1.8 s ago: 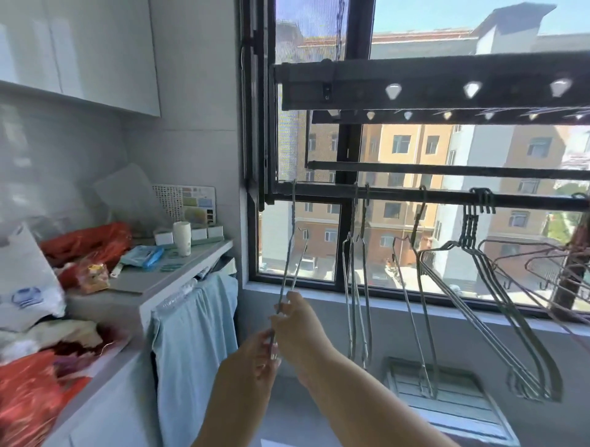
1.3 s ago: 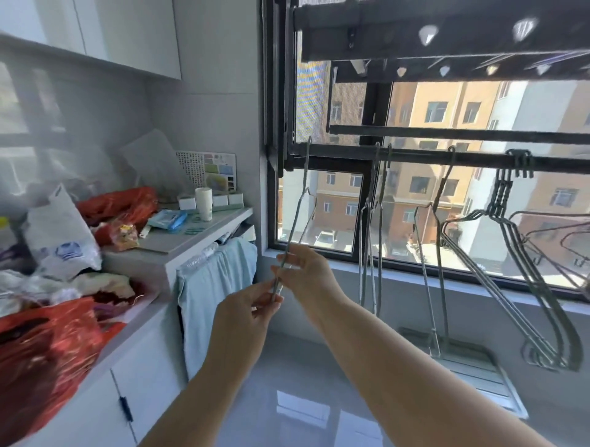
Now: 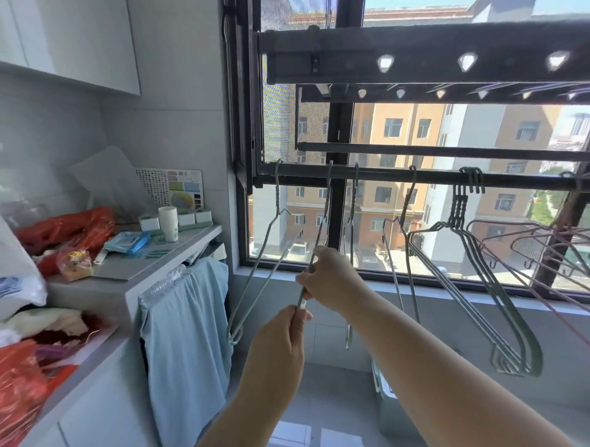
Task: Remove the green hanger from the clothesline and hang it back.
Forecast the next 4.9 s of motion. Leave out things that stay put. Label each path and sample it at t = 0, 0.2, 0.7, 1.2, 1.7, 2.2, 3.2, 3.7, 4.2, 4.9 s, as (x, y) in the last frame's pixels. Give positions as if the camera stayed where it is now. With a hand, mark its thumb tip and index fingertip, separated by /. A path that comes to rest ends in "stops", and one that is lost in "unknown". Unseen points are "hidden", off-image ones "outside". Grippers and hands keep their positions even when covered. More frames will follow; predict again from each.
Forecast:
green wire hanger: (316, 244) (305, 246) (295, 249) (303, 260) (303, 260) (317, 236) (306, 357) (267, 383) (296, 409) (283, 341)
left hand: (302, 308)/(315, 320) (295, 312)/(305, 329) (286, 313)/(294, 326) (358, 319)/(343, 285) (298, 300)/(283, 273) (277, 255)/(284, 244) (246, 349)/(257, 348) (167, 381)/(180, 380) (215, 397)/(199, 376) outside/(286, 408)
right hand: (300, 275)/(306, 265) (289, 277)/(296, 262) (277, 279)/(289, 264) (335, 298)/(354, 277) (332, 297)/(353, 265) (328, 272)/(330, 233) (294, 365)/(306, 312) (334, 386)/(342, 353) (332, 415)/(322, 428) (297, 341)/(281, 333)

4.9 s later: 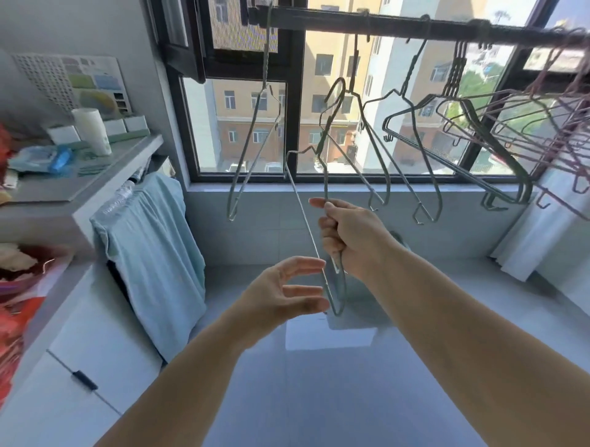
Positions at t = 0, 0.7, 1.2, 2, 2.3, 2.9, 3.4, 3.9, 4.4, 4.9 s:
green wire hanger: (318, 207) (313, 141) (306, 117) (327, 139) stops
green wire hanger: (360, 143) (360, 143) (360, 143) (360, 143) (367, 139) (366, 104) (368, 210) (354, 259) (327, 253) (363, 238)
left hand: (334, 304)/(330, 263) (349, 239)/(317, 188) (345, 198)/(320, 165) (382, 231)/(344, 221) (396, 217)/(390, 219) (415, 187)/(383, 179) (351, 221)/(331, 201) (324, 236)/(323, 232) (312, 245)/(323, 247) (360, 201)/(363, 192)
right hand: (326, 209)/(308, 205) (316, 140)/(302, 138) (313, 111)/(300, 111) (369, 139)/(380, 112) (377, 150)/(364, 147) (376, 103)/(366, 104) (376, 214)/(370, 216) (434, 266)/(426, 277) (411, 266)/(399, 245) (390, 243)/(369, 250)

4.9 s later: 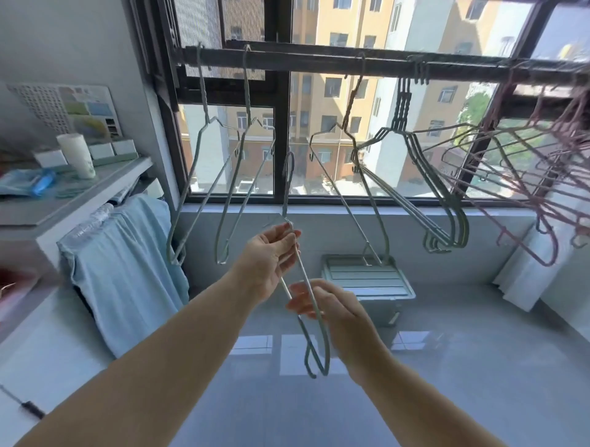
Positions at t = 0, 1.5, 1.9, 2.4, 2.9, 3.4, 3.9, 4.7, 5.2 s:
green wire hanger: (300, 277) (295, 181) stops
green wire hanger: (350, 180) (350, 180) (355, 176) (332, 172) (323, 172) (348, 171) (358, 183) stops
green wire hanger: (406, 180) (406, 180) (406, 180) (406, 180) (406, 180) (406, 180) (406, 180) (407, 174) (423, 181)
green wire hanger: (413, 180) (413, 180) (413, 180) (413, 180) (413, 180) (413, 180) (413, 180) (418, 171) (461, 174)
green wire hanger: (420, 180) (420, 180) (420, 180) (420, 180) (420, 180) (420, 180) (420, 180) (429, 171) (475, 174)
left hand: (293, 238)/(297, 228) (319, 189)/(294, 143) (383, 229)/(358, 191) (356, 243)/(356, 215) (338, 235)/(338, 213) (355, 227)/(357, 215) (428, 215)/(414, 167) (444, 230)/(453, 231) (453, 233)/(462, 240)
right hand: (309, 288)/(287, 295) (369, 172)/(374, 143) (358, 206)/(361, 191) (341, 191)/(330, 188) (331, 188)/(321, 186) (346, 188)/(337, 186) (424, 173)/(425, 144) (428, 178)/(423, 170) (476, 179)/(467, 168)

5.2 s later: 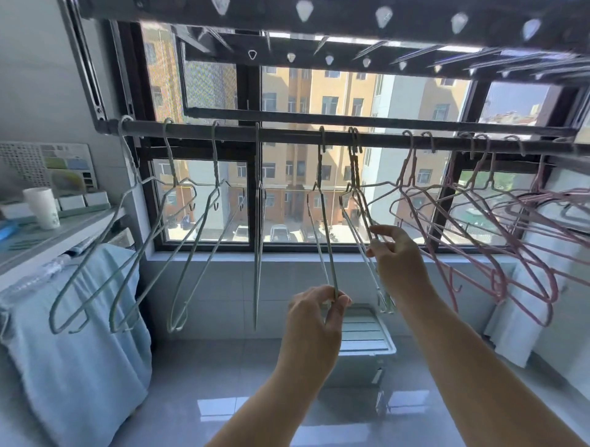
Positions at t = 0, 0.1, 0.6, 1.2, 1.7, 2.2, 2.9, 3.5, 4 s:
green wire hanger: (323, 240) (325, 241) (322, 233) (302, 213) (283, 224) (296, 341) (277, 371) (263, 318) (308, 252)
green wire hanger: (370, 233) (381, 235) (379, 249) stops
left hand: (346, 296)/(355, 303) (352, 297)/(358, 306) (363, 299)/(367, 311) (310, 309)/(279, 268) (293, 311)/(266, 272) (267, 324)/(250, 285) (246, 346)/(254, 351) (257, 288)/(265, 282) (321, 255)/(313, 227)
right hand: (374, 238)/(367, 227) (385, 239)/(379, 227) (330, 264)/(333, 243) (307, 225)/(293, 217) (290, 226)/(281, 220) (341, 343)/(332, 342) (359, 379)/(356, 336) (242, 411)/(247, 374) (314, 305)/(302, 296)

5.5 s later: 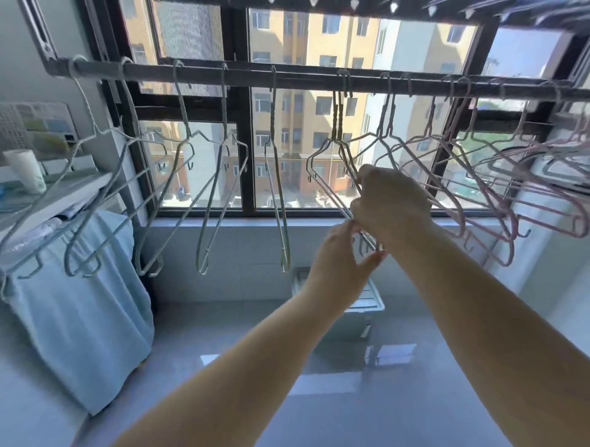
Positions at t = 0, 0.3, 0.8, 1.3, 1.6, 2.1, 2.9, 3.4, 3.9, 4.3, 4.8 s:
green wire hanger: (337, 184) (330, 181) (321, 164) (310, 206) (312, 258) (309, 310) (285, 305) (304, 253) (311, 176) (317, 179) (293, 194)
left hand: (385, 250)/(371, 229) (362, 234)/(356, 232) (336, 206)/(339, 205) (321, 243)/(319, 233) (275, 269)/(280, 248) (270, 296)/(275, 293) (286, 282)/(301, 273) (316, 260)/(319, 247) (346, 194)/(326, 162) (333, 185)/(328, 172) (400, 224)/(387, 187)
right hand: (362, 200)/(363, 183) (348, 181)/(346, 179) (326, 160)/(322, 160) (313, 204)/(309, 208) (337, 277)/(322, 265) (390, 317)/(367, 309) (270, 365)/(261, 358) (305, 332)/(290, 331) (336, 221)/(314, 216) (329, 203)/(315, 203) (384, 200)/(382, 184)

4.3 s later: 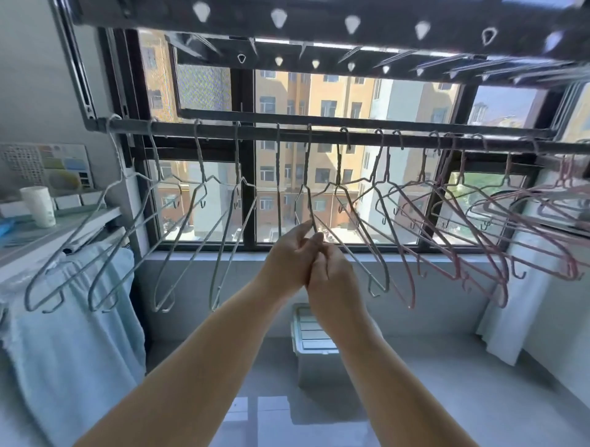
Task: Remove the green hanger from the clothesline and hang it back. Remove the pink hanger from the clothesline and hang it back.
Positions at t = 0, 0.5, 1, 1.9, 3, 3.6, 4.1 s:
green wire hanger: (312, 221) (290, 235) stops
green wire hanger: (350, 229) (345, 223) (337, 226) (332, 311) (298, 331) (343, 259) (343, 219)
left hand: (323, 230)/(319, 217) (385, 269)/(373, 234) (372, 281)/(352, 252) (300, 295)/(281, 263) (305, 308)/(322, 307) (362, 230)/(363, 227) (360, 215)/(350, 205)
right hand: (319, 248)/(307, 247) (371, 244)/(370, 228) (348, 256)/(346, 240) (364, 326)/(355, 319) (262, 414)/(276, 381) (382, 307)/(359, 297) (362, 248)/(347, 252)

